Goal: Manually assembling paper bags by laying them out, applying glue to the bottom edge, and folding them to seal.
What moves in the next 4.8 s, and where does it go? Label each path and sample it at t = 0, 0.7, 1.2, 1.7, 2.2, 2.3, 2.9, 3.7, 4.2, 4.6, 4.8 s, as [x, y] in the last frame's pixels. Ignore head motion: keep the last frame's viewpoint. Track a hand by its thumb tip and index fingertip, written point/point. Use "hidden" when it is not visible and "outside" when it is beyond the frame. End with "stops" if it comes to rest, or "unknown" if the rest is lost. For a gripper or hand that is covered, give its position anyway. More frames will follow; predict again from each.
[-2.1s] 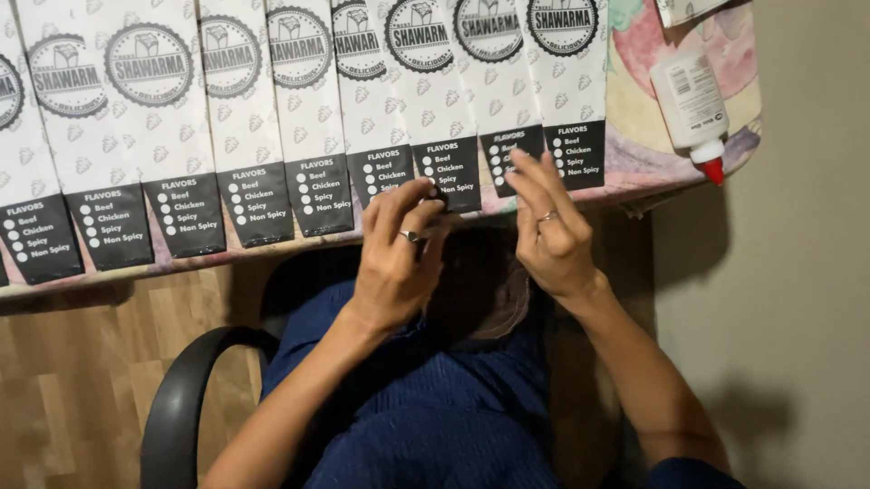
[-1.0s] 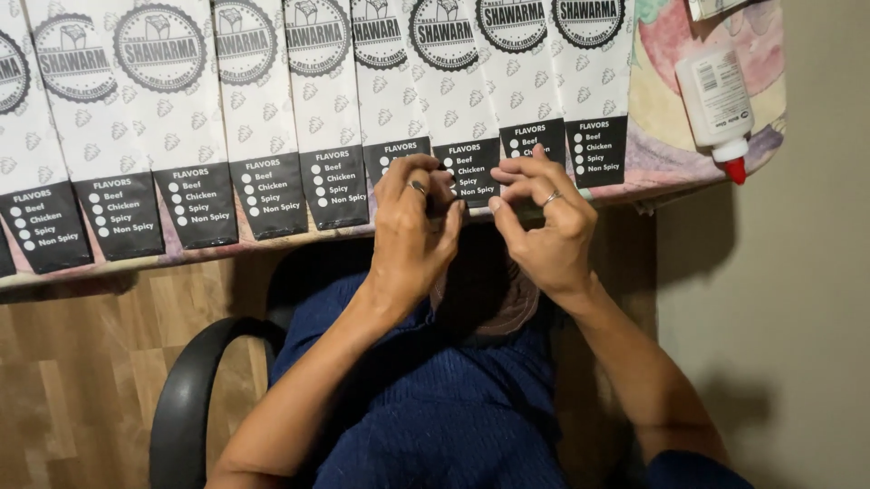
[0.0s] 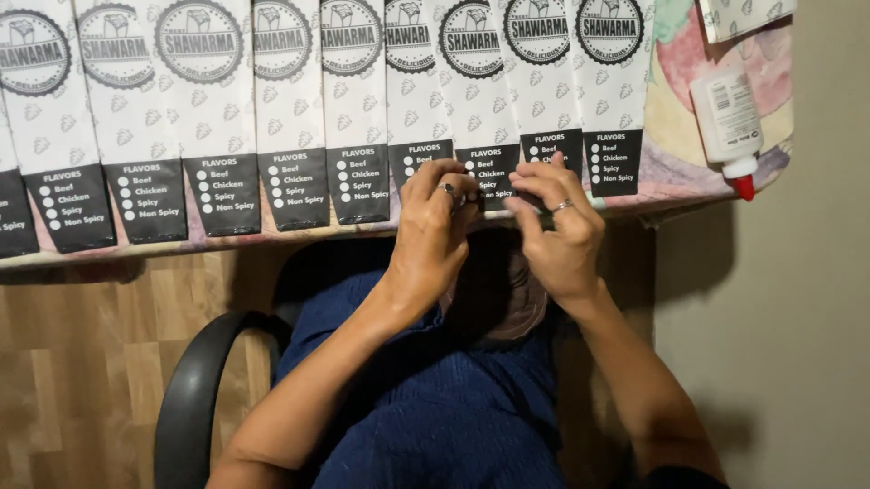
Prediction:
left hand: [476, 208]/[474, 193] [407, 215]/[405, 198] [409, 207]/[399, 212] [409, 213]/[393, 203] [420, 207]/[397, 198] [414, 209]/[399, 199] [354, 223]/[352, 213] [345, 225]/[341, 223] [346, 214]/[331, 224] [341, 220]/[333, 219] [368, 209]/[341, 202]
right hand: [502, 194]/[513, 182] [441, 219]/[439, 202] [440, 207]/[443, 209] [422, 198]/[435, 181] [437, 199]/[435, 184] [424, 202]/[434, 183] [421, 209]/[402, 194] [371, 224]/[374, 219] [366, 210]/[379, 213] [374, 212]/[379, 206] [374, 210]/[375, 204]

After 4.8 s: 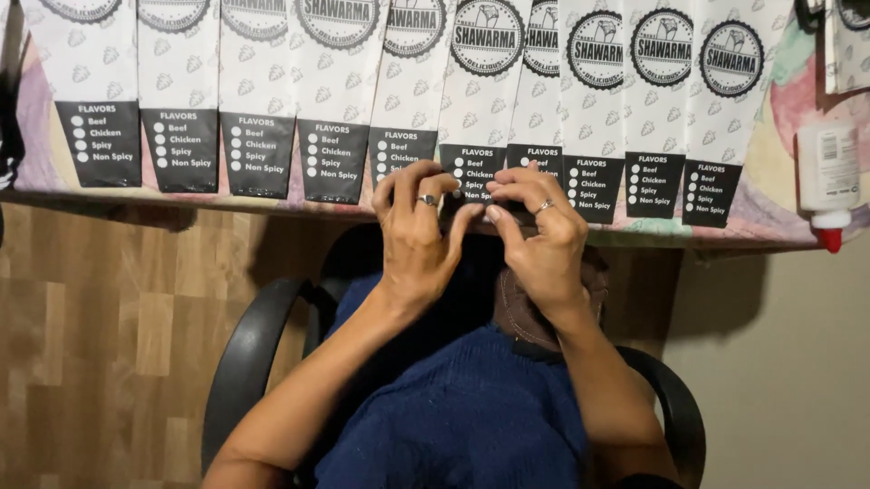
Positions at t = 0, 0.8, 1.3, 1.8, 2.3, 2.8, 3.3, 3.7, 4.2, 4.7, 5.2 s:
left hand: [475, 202]/[453, 191] [401, 213]/[396, 199] [382, 212]/[378, 206] [384, 197]/[369, 205] [376, 196]/[369, 192] [380, 194]/[370, 185] [392, 193]/[371, 175] [380, 194]/[375, 181] [306, 209]/[299, 186] [300, 209]/[296, 201] [304, 192]/[291, 197]
right hand: [485, 204]/[492, 198] [458, 210]/[446, 197] [406, 214]/[409, 207] [404, 198]/[418, 204] [409, 196]/[415, 197] [397, 196]/[412, 189] [409, 197]/[411, 188] [405, 202]/[412, 190] [326, 214]/[327, 195] [332, 211]/[339, 205] [329, 195]/[342, 199]

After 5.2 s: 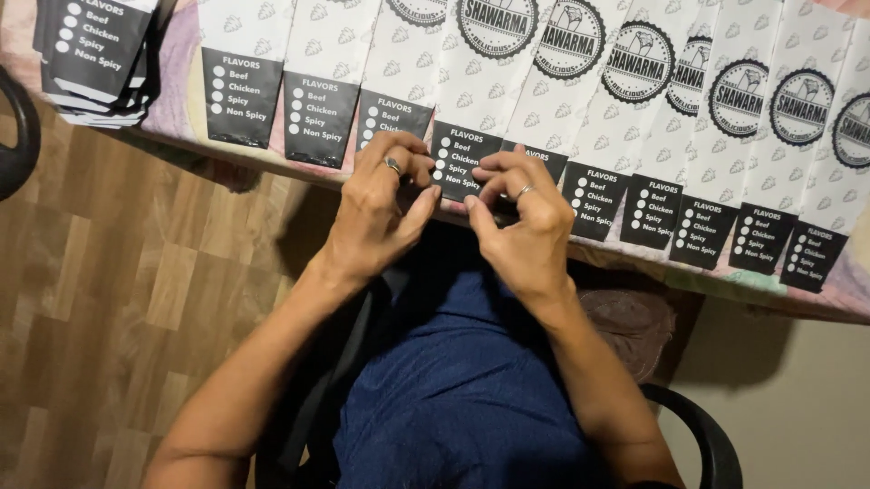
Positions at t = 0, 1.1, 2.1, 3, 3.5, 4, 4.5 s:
left hand: [436, 184]/[422, 185] [430, 176]/[425, 165] [362, 189]/[360, 156] [365, 164]/[352, 171] [361, 158]/[348, 147] [360, 156]/[334, 130] [375, 163]/[342, 133]
right hand: [464, 191]/[480, 198] [466, 195]/[479, 185] [386, 190]/[383, 166] [393, 173]/[407, 183] [400, 175]/[396, 163] stops

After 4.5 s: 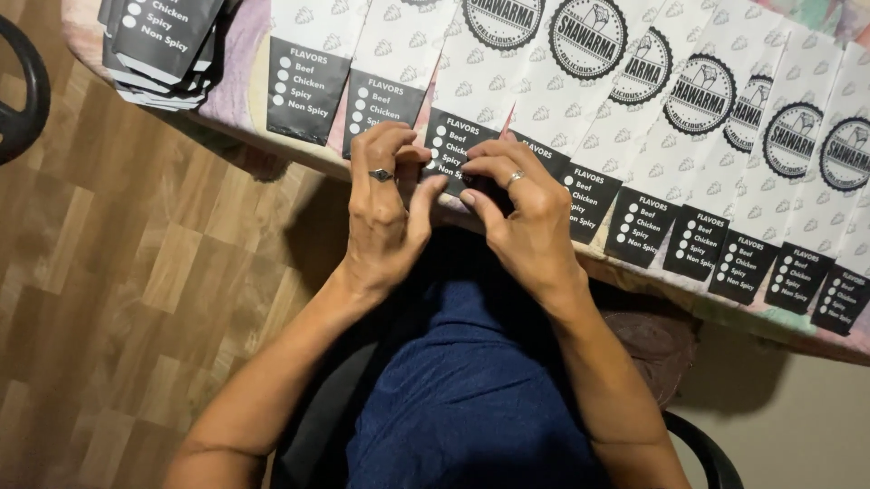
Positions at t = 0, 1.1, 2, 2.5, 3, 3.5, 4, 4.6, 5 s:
left hand: [445, 171]/[418, 138] [347, 157]/[349, 155] [353, 136]/[338, 120] [351, 133]/[323, 109] [277, 141]/[266, 118] [255, 131]/[249, 106] [263, 121]/[255, 119] [245, 113]/[243, 93] [266, 110]/[211, 70]
right hand: [460, 185]/[465, 168] [378, 170]/[388, 168] [386, 165]/[384, 143] [368, 159]/[385, 141] [378, 159]/[372, 133] [312, 147]/[307, 132] [315, 137]/[319, 146] [310, 140]/[305, 115] [322, 140]/[312, 119]

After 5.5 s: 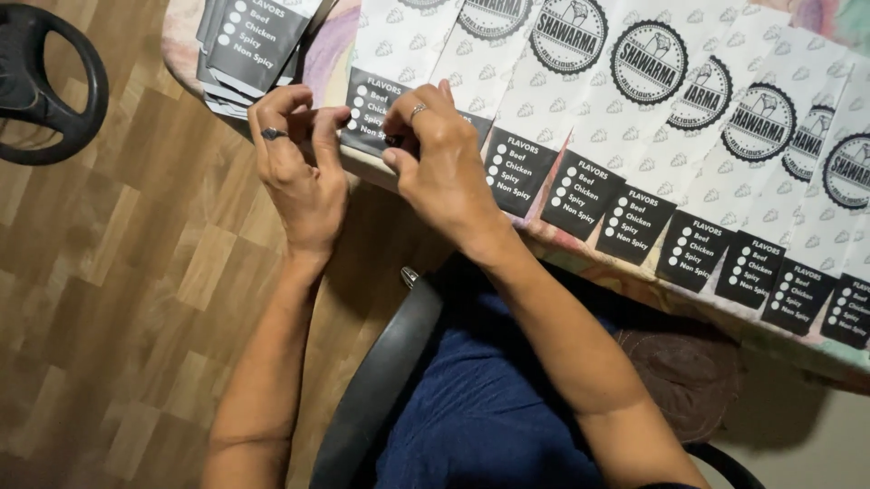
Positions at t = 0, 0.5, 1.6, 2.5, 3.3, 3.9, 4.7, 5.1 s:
brown cloth: [680, 383] [680, 383] [680, 383] [701, 383] [707, 380] [696, 386] stops
left hand: [333, 120]/[313, 98] [339, 124]/[307, 92] [667, 347]/[686, 332] [684, 370]/[678, 366] [673, 375]/[679, 370] [680, 375]/[685, 369] [675, 363]/[681, 360] [680, 373]/[681, 360]
right hand: [387, 155]/[392, 136] [369, 149]/[390, 135] [742, 381]/[762, 370] [700, 388]/[715, 401] [715, 409]/[723, 415] [710, 411]/[718, 406] [712, 407]/[718, 411] [711, 406]/[720, 403]

